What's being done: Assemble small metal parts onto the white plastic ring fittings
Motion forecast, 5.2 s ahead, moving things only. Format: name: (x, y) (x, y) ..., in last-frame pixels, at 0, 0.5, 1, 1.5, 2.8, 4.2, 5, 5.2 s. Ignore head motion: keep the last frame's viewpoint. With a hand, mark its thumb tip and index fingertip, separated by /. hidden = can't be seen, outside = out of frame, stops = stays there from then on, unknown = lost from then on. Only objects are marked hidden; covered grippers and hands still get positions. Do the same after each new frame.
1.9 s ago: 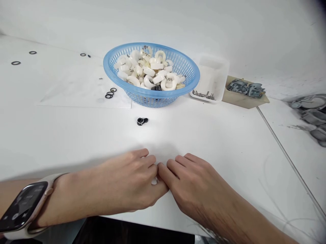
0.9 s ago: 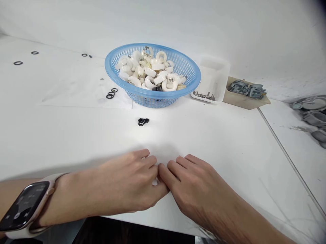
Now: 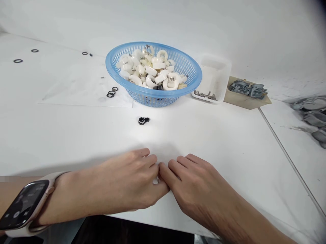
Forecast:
right hand: (178, 175)/(171, 185) (177, 177)/(171, 186) (176, 179)/(169, 184) (179, 181)/(168, 181) (178, 180)/(172, 190) (178, 182)/(171, 187) (179, 185)/(164, 173) (180, 185)/(166, 180)

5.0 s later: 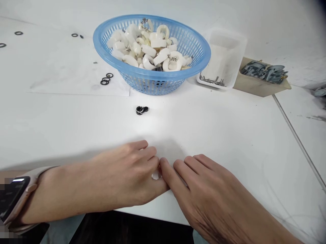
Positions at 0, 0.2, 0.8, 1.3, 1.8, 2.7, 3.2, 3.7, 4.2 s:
white plastic ring fitting: (156, 175) (156, 175) (155, 173) (161, 168) (164, 167) stops
left hand: (146, 173)/(147, 183) (145, 174)/(145, 185) (148, 175)/(147, 181) (149, 173)/(144, 183) (150, 171)/(145, 184) (152, 173)/(144, 187) (152, 175)/(145, 187) (152, 174)/(144, 187) (148, 174)/(142, 188)
right hand: (180, 180)/(164, 167) (182, 180)/(166, 174) (178, 172)/(170, 179) (180, 172)/(177, 188) (179, 178)/(175, 193) (177, 182)/(175, 196) (179, 181)/(173, 196) (178, 182)/(173, 195) (178, 187)/(173, 200)

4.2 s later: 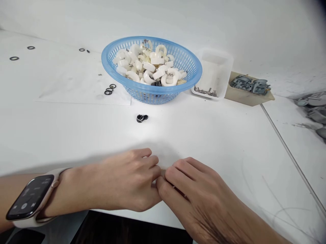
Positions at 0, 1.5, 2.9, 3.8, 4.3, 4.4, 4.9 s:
white plastic ring fitting: (162, 173) (162, 167) (160, 166) (162, 166) (159, 167) (158, 167) hidden
left hand: (148, 178)/(142, 191) (159, 183)/(152, 184) (156, 206)/(153, 216) (161, 205)/(162, 216) (162, 206)/(172, 222) (161, 210)/(178, 224) (155, 191)/(169, 187)
right hand: (175, 188)/(171, 202) (175, 180)/(177, 192) (171, 189)/(172, 171) (173, 190)/(172, 169) (171, 195)/(168, 174) (171, 194)/(168, 172) (165, 193)/(170, 172)

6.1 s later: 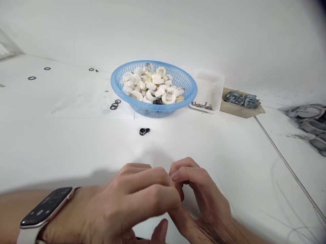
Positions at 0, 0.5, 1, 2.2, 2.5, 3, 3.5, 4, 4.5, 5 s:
left hand: (160, 223)/(177, 216) (165, 224)/(183, 228) (167, 218)/(175, 226) (164, 215)/(173, 218) (163, 209)/(177, 202) (170, 217)/(175, 205) (167, 218)/(176, 204) (166, 218)/(174, 203) unknown
right hand: (168, 203)/(175, 183) (173, 201)/(173, 183) (172, 205)/(170, 186) (171, 203)/(173, 183) (169, 206)/(175, 183) (168, 209)/(174, 187) (169, 212)/(174, 186) (168, 208)/(174, 186) (169, 204)/(175, 185) (174, 207)/(176, 184)

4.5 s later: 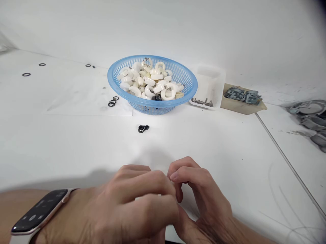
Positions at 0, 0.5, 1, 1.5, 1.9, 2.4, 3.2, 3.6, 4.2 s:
right hand: (168, 202)/(175, 183) (174, 205)/(175, 182) (174, 208)/(173, 185) stops

